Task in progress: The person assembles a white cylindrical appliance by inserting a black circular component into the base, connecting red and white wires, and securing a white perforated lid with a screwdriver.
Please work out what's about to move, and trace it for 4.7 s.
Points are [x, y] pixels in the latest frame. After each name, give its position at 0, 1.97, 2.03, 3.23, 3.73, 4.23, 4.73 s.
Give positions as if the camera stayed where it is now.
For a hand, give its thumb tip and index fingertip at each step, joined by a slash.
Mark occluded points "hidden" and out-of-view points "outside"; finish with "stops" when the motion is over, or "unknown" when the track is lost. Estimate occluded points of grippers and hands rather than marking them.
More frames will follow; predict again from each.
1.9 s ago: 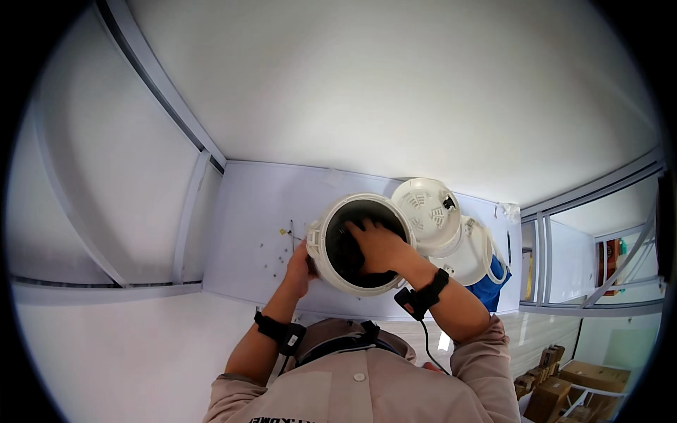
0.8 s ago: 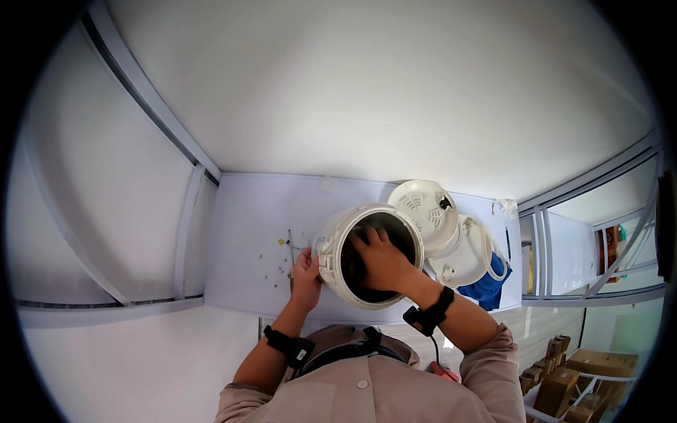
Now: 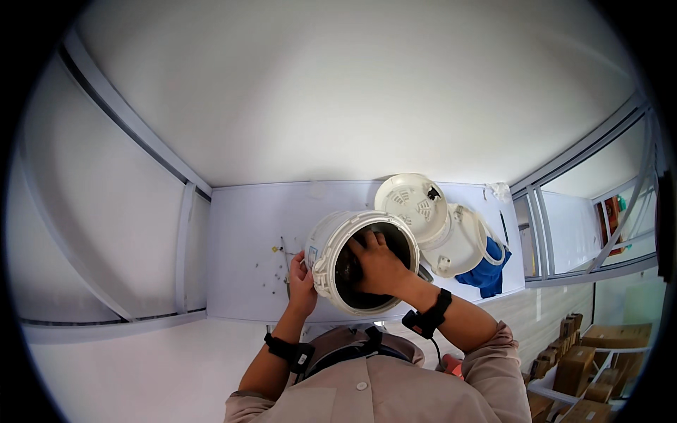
dark round heating plate: [351, 264] [348, 258] [347, 258] [350, 255] stops
right hand: [358, 280]/[346, 235] [351, 272]/[343, 241] [350, 272]/[343, 241] [352, 264]/[340, 243] [354, 272]/[358, 231] [347, 281]/[360, 231] [346, 279]/[360, 228]

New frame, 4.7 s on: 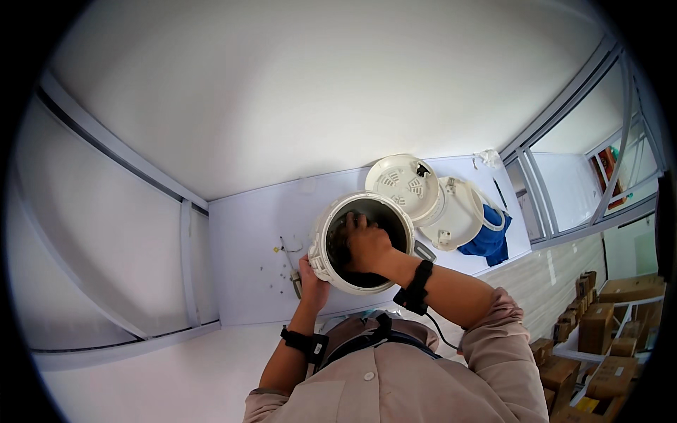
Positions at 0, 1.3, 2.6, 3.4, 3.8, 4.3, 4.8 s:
left hand: [320, 259]/[315, 251] [315, 257]/[316, 248] [306, 260]/[317, 246] [302, 265]/[316, 249] [302, 265]/[315, 252] [294, 264]/[306, 251] [281, 256]/[308, 240]
right hand: [350, 267]/[355, 216] [399, 223]/[409, 207] [392, 259]/[399, 216] [398, 265]/[406, 218] [397, 265]/[403, 217] stops

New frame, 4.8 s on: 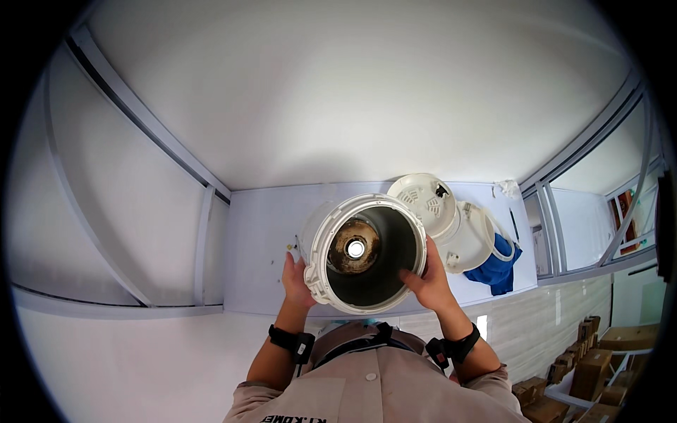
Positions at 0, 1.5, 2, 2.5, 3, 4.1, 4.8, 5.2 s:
white rice cooker body: [366, 254] [365, 262] [363, 264] [365, 263] [363, 263] [348, 253] [358, 250] [353, 250]
dark round heating plate: [354, 249] [353, 258] [351, 260] [353, 260] [352, 262] hidden hidden hidden
red and white wires with metal switch lever: hidden hidden hidden hidden hidden hidden [307, 241] [348, 241]
left hand: [292, 253]/[320, 243] [309, 265]/[322, 253] [317, 271]/[321, 255] [318, 268]/[326, 256] [319, 258]/[331, 250] [310, 249]/[316, 241] [329, 249]/[324, 238] [347, 245]/[341, 235]
right hand: [400, 274]/[411, 229] [409, 276]/[411, 234] [406, 281]/[411, 237] [408, 280]/[410, 239] [407, 280]/[409, 242] [391, 267]/[394, 245] [381, 276]/[400, 228] [391, 270]/[390, 244]

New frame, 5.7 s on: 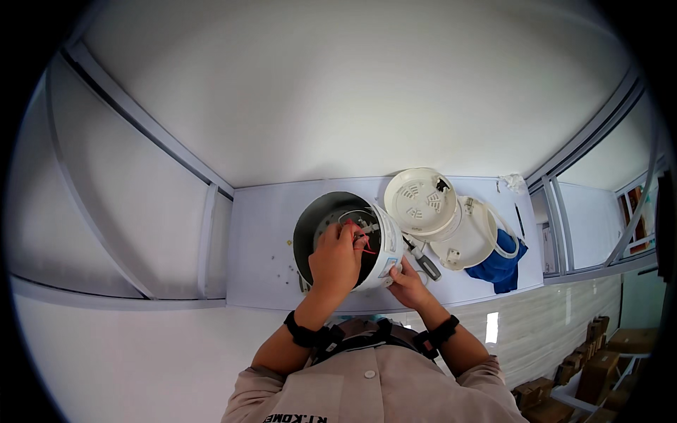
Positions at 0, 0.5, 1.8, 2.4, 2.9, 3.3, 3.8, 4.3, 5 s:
red and white wires with metal switch lever: [359, 232] [371, 242] [370, 246] [369, 254] stops
left hand: [362, 239]/[355, 234] [370, 249]/[365, 242] [365, 261]/[368, 242] [359, 283]/[364, 254] [356, 262]/[367, 253] [361, 263]/[369, 255] [355, 260]/[368, 251] [355, 257]/[356, 247] [348, 258]/[356, 250]
right hand: [391, 267]/[385, 248] [409, 256]/[414, 247] [377, 259]/[377, 251] [379, 261]/[380, 256] [378, 264]/[381, 257] [381, 265]/[381, 259] stops

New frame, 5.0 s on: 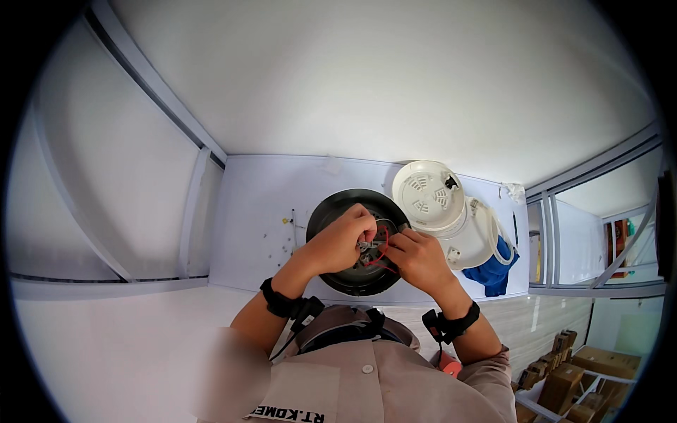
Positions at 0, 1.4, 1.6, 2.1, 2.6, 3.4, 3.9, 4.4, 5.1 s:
left hand: [354, 246]/[366, 240] [358, 247]/[357, 238] [358, 252]/[358, 239] [362, 272]/[359, 242] [358, 277]/[361, 241] [369, 250]/[362, 240] [370, 247]/[363, 238] [371, 247]/[363, 238] [386, 244]/[369, 238]
right hand: [392, 257]/[388, 253] [392, 245]/[392, 244] [392, 243]/[392, 243] [391, 247]/[391, 247] [394, 251]/[390, 251] [401, 251]/[389, 249] [402, 253]/[389, 250] [400, 248]/[397, 239] [397, 241]/[397, 236]

